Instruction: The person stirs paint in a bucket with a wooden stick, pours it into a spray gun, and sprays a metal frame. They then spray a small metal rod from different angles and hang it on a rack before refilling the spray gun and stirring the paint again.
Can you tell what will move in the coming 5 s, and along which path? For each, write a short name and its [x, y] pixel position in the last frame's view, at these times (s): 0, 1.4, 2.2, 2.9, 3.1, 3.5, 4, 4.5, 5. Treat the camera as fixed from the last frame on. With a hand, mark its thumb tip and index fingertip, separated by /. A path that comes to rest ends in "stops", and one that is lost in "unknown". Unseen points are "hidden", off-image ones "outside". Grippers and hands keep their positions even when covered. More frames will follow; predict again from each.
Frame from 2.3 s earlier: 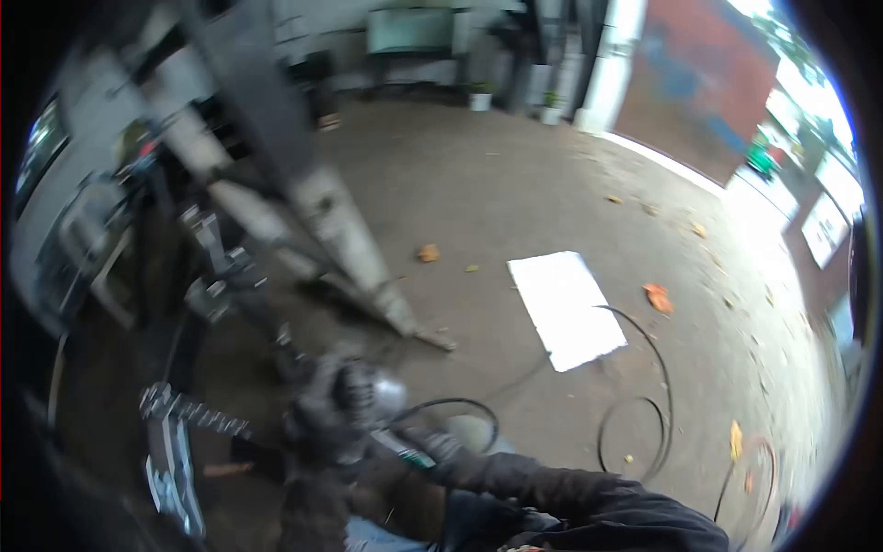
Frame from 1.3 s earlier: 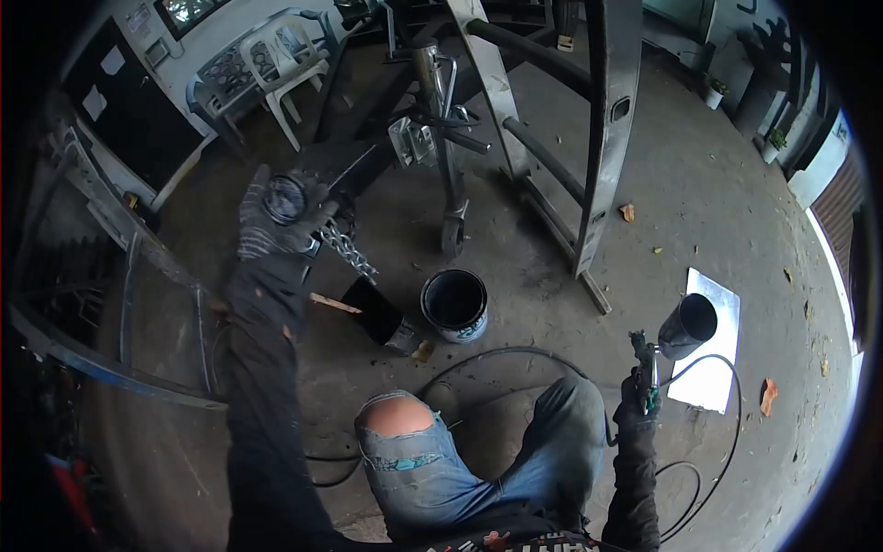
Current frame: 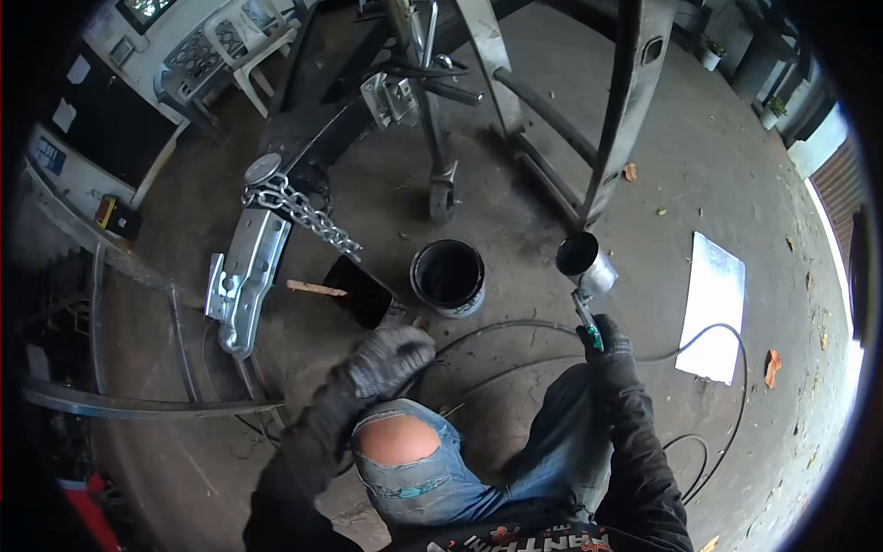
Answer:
spray gun with metal cup: [586, 287] [520, 344] [611, 344] [587, 351] [587, 351] [580, 350] [593, 352] [609, 364] [596, 370]
round paint can: [447, 277] [440, 213] [461, 261] [455, 287] stops
wooden stirring stick: [317, 288] [317, 288] [317, 288] [317, 288] [317, 288] [316, 291] [299, 295] [425, 256] [423, 265]
left hand: [431, 354]/[429, 344] [401, 269]/[367, 225] [457, 286]/[465, 287] [389, 329]/[409, 327] [305, 320]/[315, 307] [320, 281]/[320, 277] [286, 283]/[285, 280] [432, 251]/[434, 252] [430, 258]/[430, 259]
right hand: [584, 331]/[591, 324] [545, 405]/[530, 378] [598, 400]/[591, 381] [584, 405]/[579, 379] [587, 401]/[580, 382] [579, 400]/[574, 379] [589, 404]/[586, 378] [602, 418]/[602, 391] [598, 424]/[599, 393]

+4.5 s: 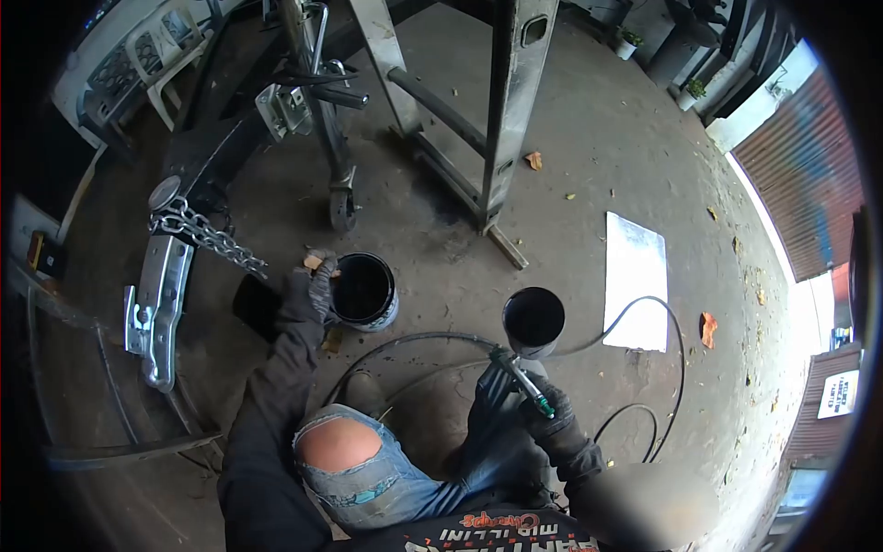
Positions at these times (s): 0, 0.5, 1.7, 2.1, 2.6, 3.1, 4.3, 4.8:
spray gun with metal cup: [524, 352] [510, 360] [502, 360] [502, 362] [513, 354] [457, 334] [409, 350] [417, 358]
round paint can: [364, 291] [364, 291] [364, 291] [364, 291] [364, 291] [359, 217] [347, 127] [355, 132]
wooden stirring stick: [323, 266] [322, 275] [307, 290] [317, 286] [324, 304] [278, 242] [287, 394] [276, 411]
left hand: [329, 260]/[333, 261] [328, 268]/[330, 268] [317, 278]/[321, 277] [337, 272]/[336, 263] [380, 248]/[376, 232] [318, 252]/[317, 208] [287, 261]/[327, 141] [262, 284]/[293, 132]
right hand: [527, 406]/[522, 380] [523, 413]/[517, 382] [516, 412]/[512, 388] [518, 408]/[505, 397] [530, 390]/[516, 375] [478, 405]/[466, 379] [447, 423]/[426, 393] [465, 430]/[434, 398]

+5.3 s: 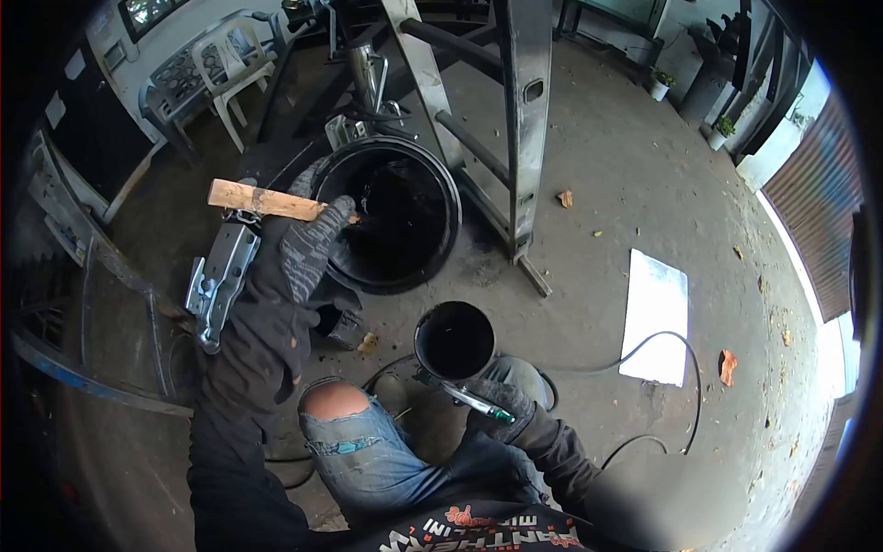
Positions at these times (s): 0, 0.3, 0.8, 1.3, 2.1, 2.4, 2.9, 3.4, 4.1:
spray gun with metal cup: [457, 373] [481, 387] [536, 340] [517, 336] [479, 341] [483, 332] hidden hidden hidden
round metal cup lid: [239, 189] [239, 189] [239, 189] [238, 190] [429, 285] [444, 295] hidden hidden hidden
round paint can: [385, 215] [387, 248] [408, 288] stops
wooden stirring stick: [280, 204] [326, 239] [356, 284] [361, 273] stops
left hand: [346, 209]/[335, 187] [360, 241]/[351, 232] [404, 290]/[399, 291] [281, 181]/[274, 184] [490, 276]/[486, 227] [511, 306]/[511, 249] unknown
right hand: [476, 416]/[461, 392] [492, 425]/[481, 399] [527, 385]/[517, 372] [513, 389]/[503, 367] [499, 393]/[495, 368] [510, 400]/[502, 365] unknown

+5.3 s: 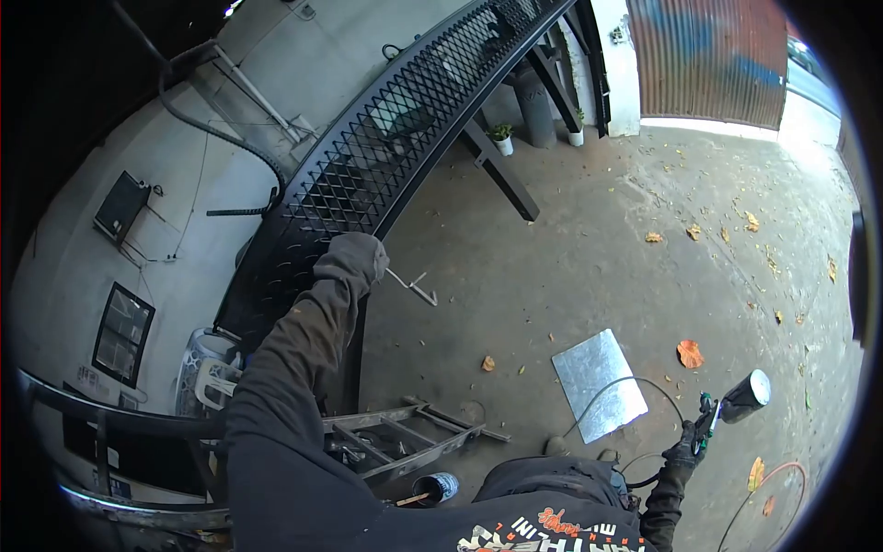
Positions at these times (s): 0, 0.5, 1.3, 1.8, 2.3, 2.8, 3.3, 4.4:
spray gun with metal cup: [723, 411] [707, 394] [685, 353] [670, 417] outside outside [651, 509] outside
round metal cup lid: [760, 386] [738, 367] [702, 315] [658, 374] outside [566, 547] [634, 468] outside
small bent metal rod: [410, 286] [409, 289] [392, 315] [402, 508] outside outside outside outside
left hand: [385, 263]/[376, 262] [368, 242]/[371, 240] [339, 270]/[332, 239] [332, 504]/[305, 462] outside outside unknown
right hand: [689, 425]/[692, 424] [672, 418]/[675, 416] [662, 396]/[667, 378] [683, 460]/[674, 449] outside outside [666, 549]/[659, 537] outside

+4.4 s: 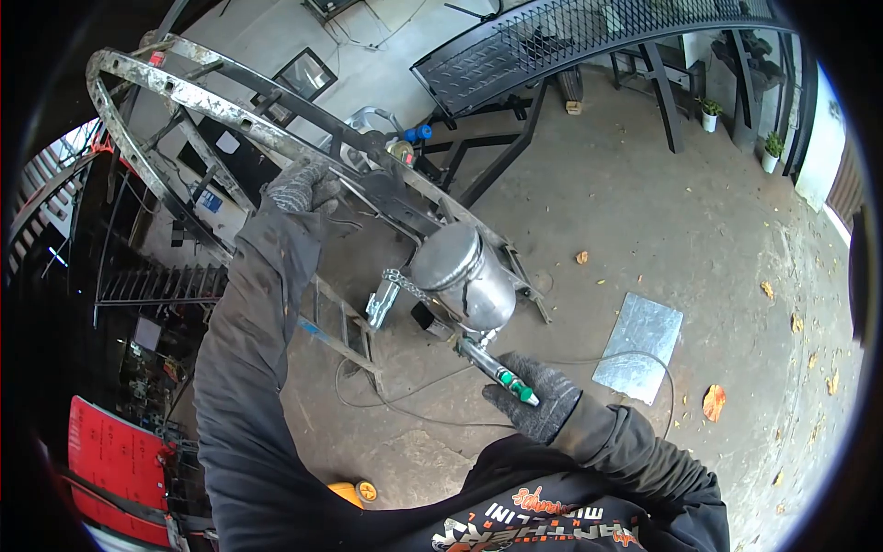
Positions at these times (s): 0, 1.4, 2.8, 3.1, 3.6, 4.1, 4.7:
spray gun with metal cup: [479, 317] [474, 288] [499, 272] [446, 234] [467, 223] [578, 233] [436, 153]
round metal cup lid: [446, 255] [468, 204] [485, 188] [428, 112] [442, 127] [593, 133] outside
small bent metal rod: [362, 228] [337, 203] [357, 193] [351, 198] [358, 195] [317, 185] [321, 184]
left hand: [317, 162]/[320, 156] [267, 117]/[281, 122] [271, 106]/[283, 115] [273, 111]/[284, 120] [269, 122]/[280, 132] [248, 120]/[252, 116] [244, 111]/[249, 111]
right hand: [488, 396]/[494, 372] [469, 368]/[472, 337] [487, 347]/[494, 321] [447, 337]/[454, 302] [464, 308]/[468, 287] [559, 328]/[555, 300] [446, 302]/[448, 249]

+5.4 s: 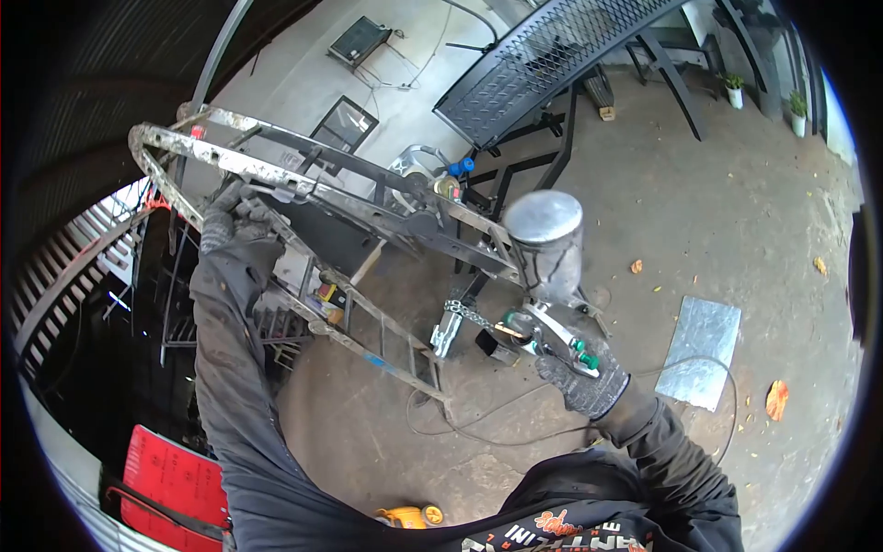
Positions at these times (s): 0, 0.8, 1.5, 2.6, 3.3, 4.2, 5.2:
spray gun with metal cup: [550, 293] [497, 226] [479, 271] [418, 209] [474, 297] [412, 297] [438, 327]
round metal cup lid: [542, 217] [489, 59] [455, 184] [331, 46] [438, 228] [376, 192] [402, 271]
small bent metal rod: [301, 197] [299, 212] [287, 231] [288, 280] [310, 298] [320, 308] [329, 289]
left hand: [240, 184]/[244, 185] [218, 196]/[226, 194] [214, 203]/[224, 198] [222, 230]/[235, 218] [233, 251]/[245, 230] [254, 260]/[264, 242] [270, 271]/[275, 261]
right hand: [539, 368]/[539, 342] [521, 322]/[494, 310] [498, 352]/[491, 320] [466, 353]/[439, 296] [498, 334]/[481, 336] [435, 397]/[422, 362] [457, 383]/[455, 374]

